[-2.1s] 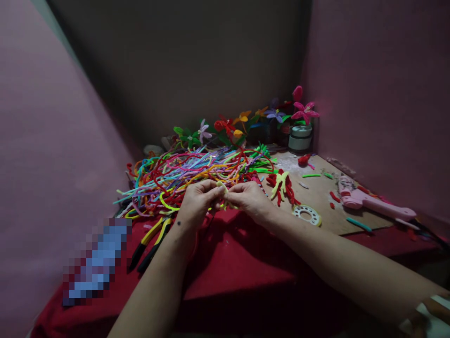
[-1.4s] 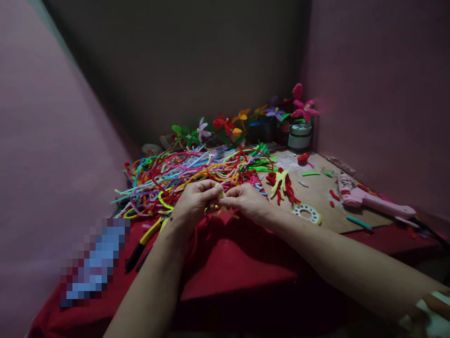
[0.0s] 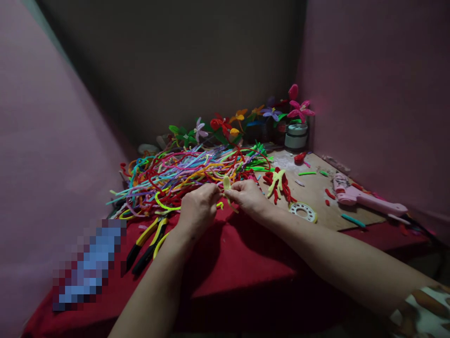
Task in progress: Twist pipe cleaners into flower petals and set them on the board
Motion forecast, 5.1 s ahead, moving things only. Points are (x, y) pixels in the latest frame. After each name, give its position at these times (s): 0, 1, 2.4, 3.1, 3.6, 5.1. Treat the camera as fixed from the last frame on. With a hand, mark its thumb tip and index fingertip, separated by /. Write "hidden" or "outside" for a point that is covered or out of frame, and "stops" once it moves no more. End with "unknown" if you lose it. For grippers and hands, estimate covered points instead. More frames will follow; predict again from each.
left hand: (221, 195)/(221, 201) (220, 193)/(221, 195) (227, 188)/(225, 194) stops
right hand: (225, 192)/(230, 201) (224, 188)/(230, 195) (235, 165)/(233, 176) (233, 174)/(235, 178) (225, 191)/(225, 186) (226, 191)/(228, 193)

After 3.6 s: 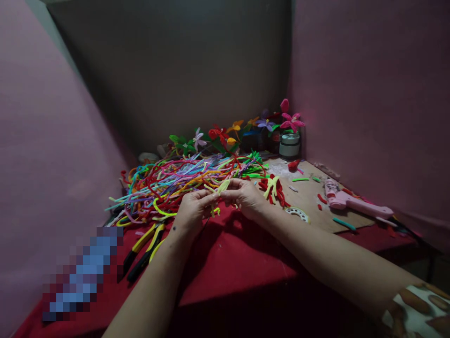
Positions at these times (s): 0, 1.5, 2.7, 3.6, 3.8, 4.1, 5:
right hand: (221, 195)/(221, 191) (222, 196)/(224, 198) (223, 194)/(229, 198) (219, 195)/(221, 199) (220, 196)/(222, 200) (223, 193)/(227, 199) (221, 189)/(225, 193)

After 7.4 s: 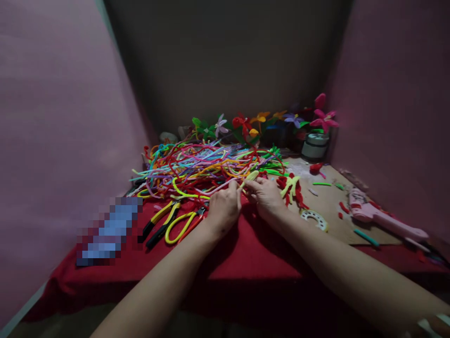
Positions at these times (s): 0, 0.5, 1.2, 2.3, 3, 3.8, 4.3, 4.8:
pale yellow pipe cleaner: (248, 179) (246, 179) (237, 195) (240, 184) (245, 184) (291, 177) (290, 187) (290, 187)
left hand: (240, 191)/(239, 191) (244, 195)/(239, 203) (239, 185)/(238, 188) (241, 188)/(238, 193) (247, 197)/(238, 202) (298, 180)/(288, 186) (286, 185)/(282, 191) (263, 210)/(266, 205)
right hand: (245, 181)/(249, 185) (243, 182)/(244, 184) (235, 195)/(241, 201) (240, 188)/(238, 189) (245, 179)/(247, 185) unknown

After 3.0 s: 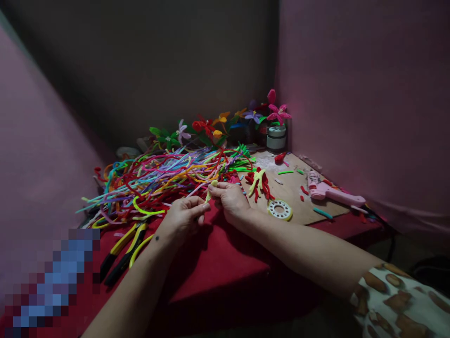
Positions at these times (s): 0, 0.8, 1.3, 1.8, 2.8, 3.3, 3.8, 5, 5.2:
pale yellow pipe cleaner: (210, 191) (255, 174) (256, 183) stops
left hand: (212, 204)/(205, 212) (260, 176)/(253, 184) (249, 184)/(247, 190) (224, 216)/(226, 210) (89, 248)/(50, 261) (95, 249)/(60, 250) (92, 253)/(65, 248) (133, 190)/(136, 188) (147, 183)/(151, 180)

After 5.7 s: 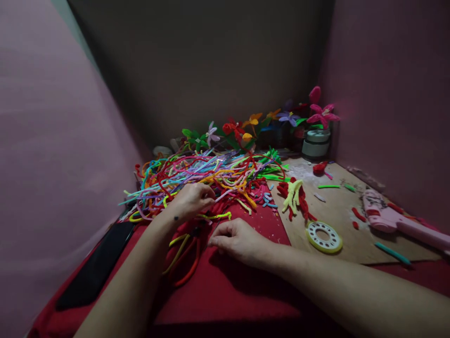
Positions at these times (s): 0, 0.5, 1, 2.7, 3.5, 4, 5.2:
pale yellow pipe cleaner: hidden hidden hidden (232, 174) (269, 190) (281, 182) (255, 196)
left hand: (214, 200)/(215, 200) (215, 175)/(215, 169) (224, 194)/(223, 192) (231, 172)/(229, 171) (247, 193)/(245, 198) (244, 201)/(241, 209) (225, 221)/(218, 231)

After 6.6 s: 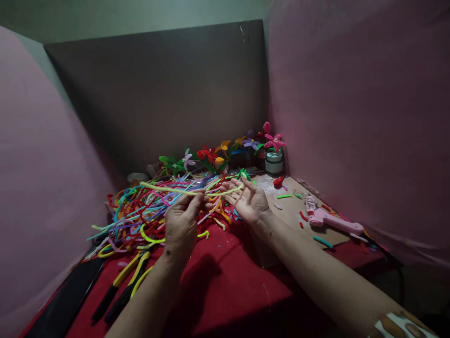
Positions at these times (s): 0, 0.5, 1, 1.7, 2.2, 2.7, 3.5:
pale yellow pipe cleaner: (193, 193) (210, 210) (197, 202) (196, 209) (201, 208) (196, 204) (199, 204)
left hand: (204, 195)/(205, 192) (210, 205)/(212, 202) (210, 206)/(213, 205) (195, 200)/(194, 198) (207, 206)/(208, 211) (205, 206)/(206, 209) (211, 210)/(208, 217)
right hand: (240, 180)/(236, 178) (216, 200)/(212, 202) (208, 219)/(213, 229) (207, 223)/(207, 234) (214, 209)/(211, 222) (213, 218)/(212, 217) (211, 222)/(213, 228)

